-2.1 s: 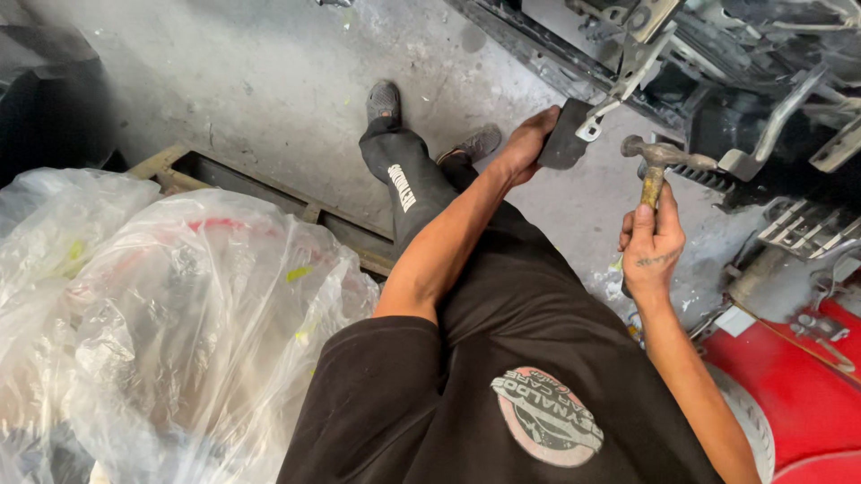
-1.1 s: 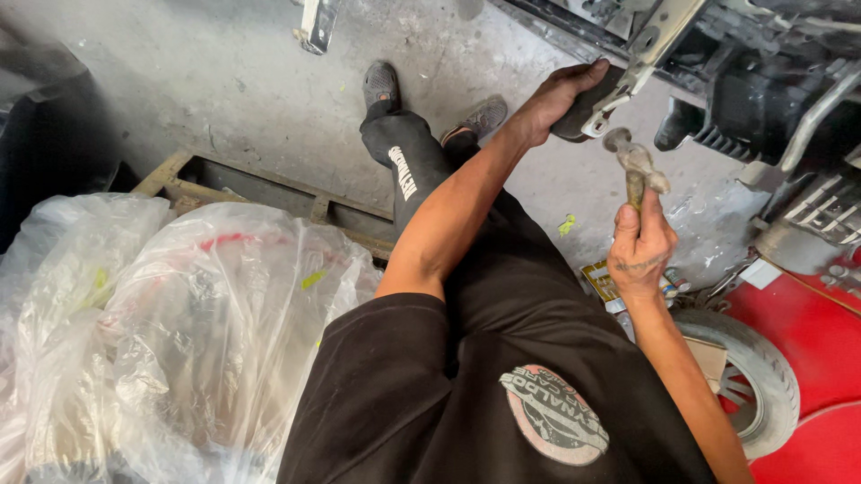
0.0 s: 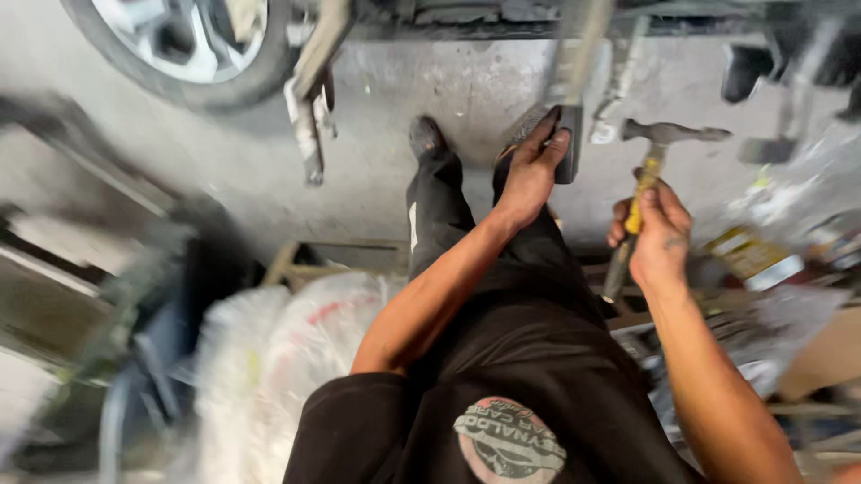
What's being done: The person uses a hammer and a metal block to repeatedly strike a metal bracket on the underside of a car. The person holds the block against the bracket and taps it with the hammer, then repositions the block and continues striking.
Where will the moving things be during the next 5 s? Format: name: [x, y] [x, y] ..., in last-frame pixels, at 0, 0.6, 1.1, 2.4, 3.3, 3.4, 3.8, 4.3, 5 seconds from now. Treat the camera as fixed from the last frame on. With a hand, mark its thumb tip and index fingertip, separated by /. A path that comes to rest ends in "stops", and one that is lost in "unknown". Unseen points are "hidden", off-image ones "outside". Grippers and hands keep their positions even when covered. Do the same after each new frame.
hammer with yellow handle: [643, 188] [607, 171] [540, 171] [641, 172] [639, 148] [609, 137] [621, 142] [644, 133] [663, 122]
dark metal block: [565, 142] [534, 148] [519, 144] [568, 113] [561, 116] [548, 113] [536, 108] [572, 93] [536, 115]
left hand: [564, 133]/[560, 110] [534, 139]/[525, 111] [519, 125]/[519, 104] [553, 86]/[579, 83] [570, 104]/[568, 67] [553, 106]/[549, 76] [544, 97]/[532, 67] [577, 77]/[570, 35] [543, 101]/[547, 69]
right hand: [650, 188]/[637, 173] [597, 190]/[601, 162] [545, 187]/[544, 171] [635, 193]/[655, 165] [647, 139]/[640, 117] [617, 138]/[600, 120] [620, 148]/[606, 128] [646, 130]/[627, 120] [661, 111]/[654, 110]

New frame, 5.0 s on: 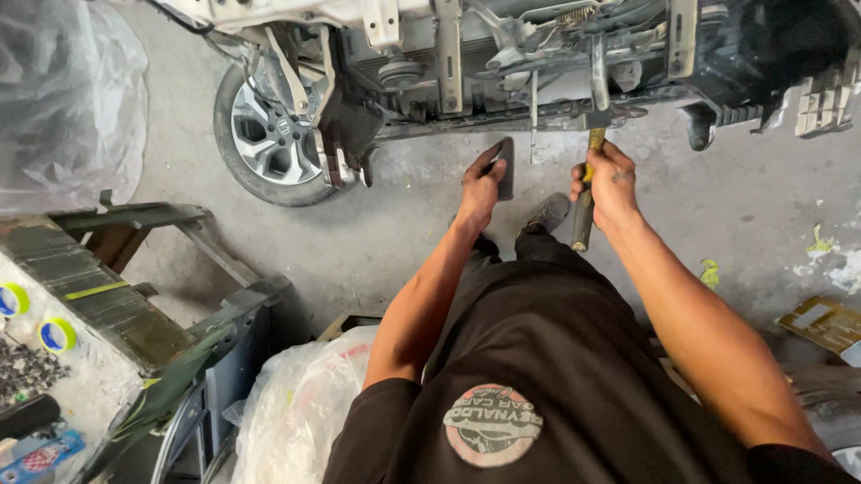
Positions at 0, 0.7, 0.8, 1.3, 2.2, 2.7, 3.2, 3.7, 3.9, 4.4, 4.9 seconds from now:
hammer with yellow handle: [593, 156] [548, 212] [529, 227] [544, 227] [476, 179] [493, 167] [523, 137] [501, 133] [513, 136] [505, 133] [520, 146]
dark metal block: [504, 168] [530, 217] [541, 216] [557, 191] [558, 106] [566, 94] [570, 92] [569, 95] stops
left hand: [506, 156]/[507, 137] [528, 210]/[528, 202] [529, 205]/[546, 215] [539, 192]/[553, 195] [480, 187]/[488, 181] [494, 178]/[495, 166] [524, 151]/[526, 133] [504, 147]/[506, 132] [509, 144]/[512, 131] [513, 146]/[514, 135] [519, 165]/[522, 152]
right hand: [588, 148]/[585, 149] [556, 229]/[551, 200] [543, 242]/[538, 217] [560, 180]/[548, 174] [568, 102]/[559, 79] [569, 92]/[567, 58] [576, 91]/[571, 66] [574, 91]/[570, 65] [575, 90]/[571, 63] [576, 95]/[572, 65] [572, 99]/[570, 66]

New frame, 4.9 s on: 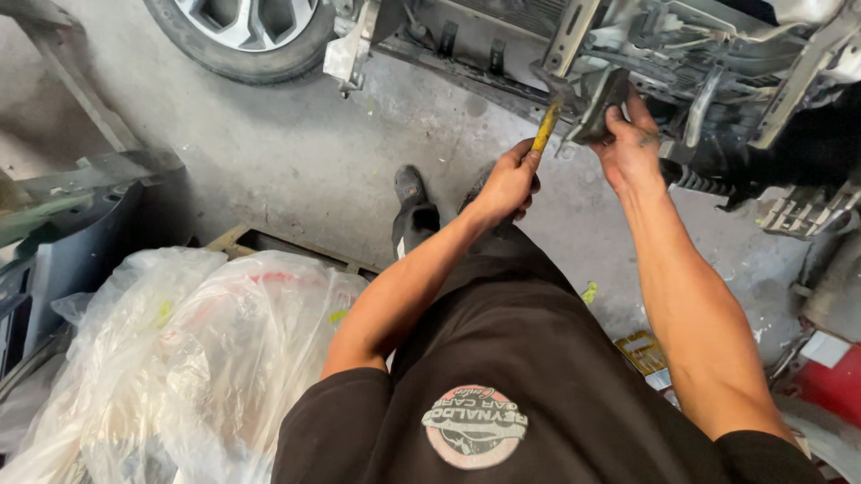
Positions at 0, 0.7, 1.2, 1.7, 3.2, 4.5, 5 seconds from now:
hammer with yellow handle: [543, 134] [487, 159] [455, 172] [475, 190] [652, 162] [604, 146] [614, 137]
dark metal block: [601, 106] [598, 122] [512, 231] [484, 218] [575, 165] [564, 147] [566, 148]
left hand: [538, 154]/[539, 140] [486, 176]/[487, 167] [453, 189]/[460, 177] [483, 222]/[477, 188] [537, 155]/[576, 139] [571, 144]/[545, 124] [574, 145]/[547, 126]
right hand: [609, 111]/[620, 77] [612, 117]/[618, 96] [528, 226]/[523, 208] [482, 207]/[477, 202] [658, 198]/[650, 177] [627, 161]/[608, 137] [637, 154]/[622, 128]

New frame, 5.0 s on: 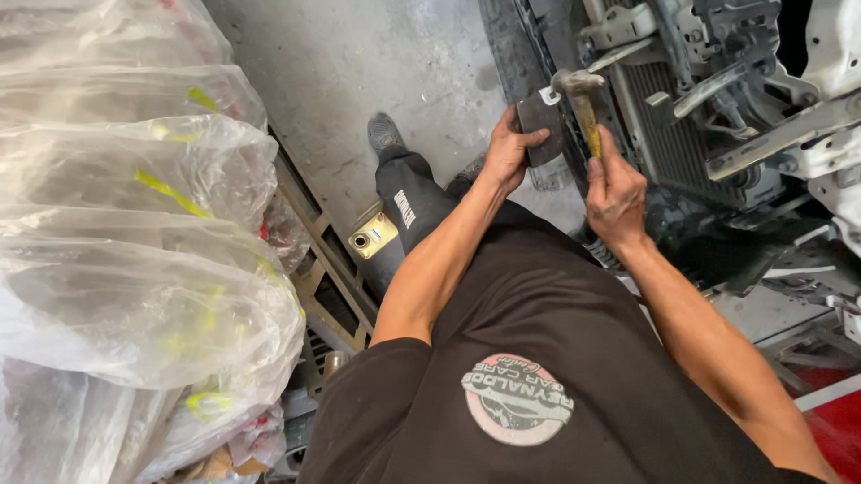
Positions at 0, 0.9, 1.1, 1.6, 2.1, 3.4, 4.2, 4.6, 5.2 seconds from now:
hammer with yellow handle: [589, 130] [584, 136] [579, 138] [575, 150] [442, 186] [356, 211] [333, 157] [272, 129] [298, 136]
dark metal block: [541, 129] [535, 132] [535, 133] [532, 136] [438, 197] [374, 203] [342, 132] [285, 111] hidden
left hand: [549, 129]/[541, 97] [544, 134]/[535, 104] [543, 137]/[535, 107] [537, 141]/[532, 114] [437, 168]/[445, 167] [366, 203]/[376, 200] [347, 115]/[355, 124] [301, 97]/[299, 106] [325, 107]/[317, 120]
right hand: [594, 161]/[602, 126] [592, 167]/[598, 132] [588, 168]/[594, 134] [582, 176]/[585, 144] [469, 204]/[458, 186] [431, 73]/[435, 75] [490, 198]/[491, 196] [531, 164]/[531, 161] [567, 163]/[568, 159]

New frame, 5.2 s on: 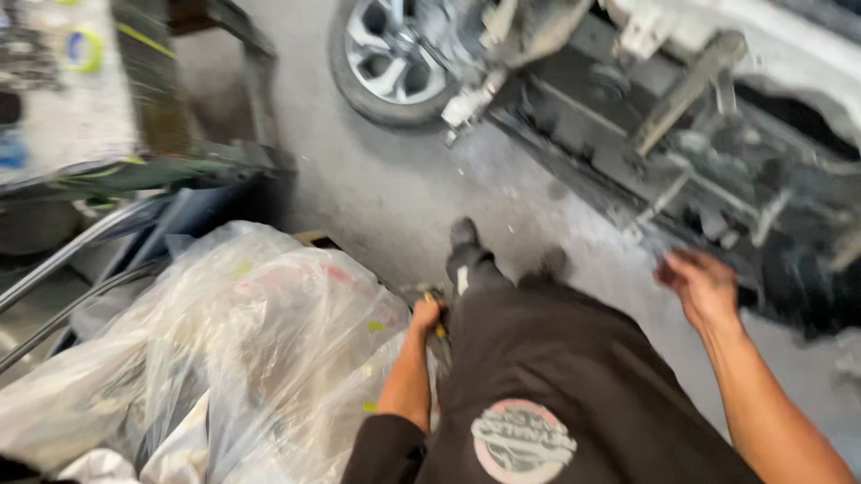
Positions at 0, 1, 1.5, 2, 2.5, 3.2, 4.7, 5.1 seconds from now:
hammer with yellow handle: [436, 323] [394, 298] [392, 294] [393, 298] [397, 292] [394, 288] [388, 304] [399, 293]
left hand: [447, 294]/[444, 304] [411, 277]/[408, 282] [409, 274]/[408, 279] [410, 276]/[409, 280] [412, 273]/[412, 277] [411, 267]/[409, 271] [403, 284]/[404, 288] [415, 276]/[412, 278]
right hand: [671, 258]/[670, 253] [647, 252]/[649, 250] [652, 250]/[657, 252] [653, 251]/[656, 249] [655, 252]/[657, 248] [656, 256]/[656, 254] stops

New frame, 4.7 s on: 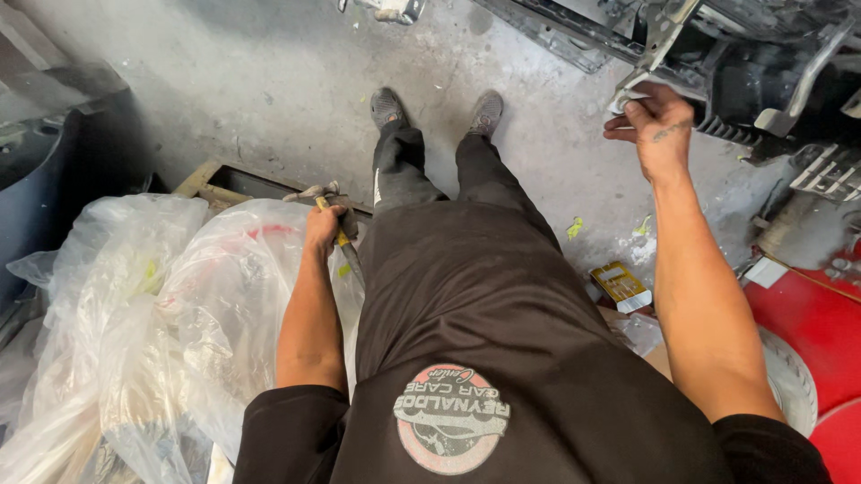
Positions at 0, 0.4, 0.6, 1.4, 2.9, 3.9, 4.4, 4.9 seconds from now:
hammer with yellow handle: [336, 231] [344, 217] [359, 203] [372, 201] [519, 145] [575, 143] stops
dark metal block: [346, 218] [353, 201] [370, 189] [384, 189] [545, 120] [600, 114] stops
left hand: [344, 203]/[346, 207] [354, 191]/[351, 193] [372, 179]/[364, 175] [385, 182]/[378, 176] [545, 112]/[546, 99] [595, 101]/[603, 91] stops
right hand: [630, 105]/[629, 92] [628, 106]/[626, 99] [629, 105]/[632, 99] [626, 100]/[628, 101] [637, 107]/[641, 100] [649, 104]/[644, 101] [647, 103]/[642, 98] [637, 110]/[639, 95]

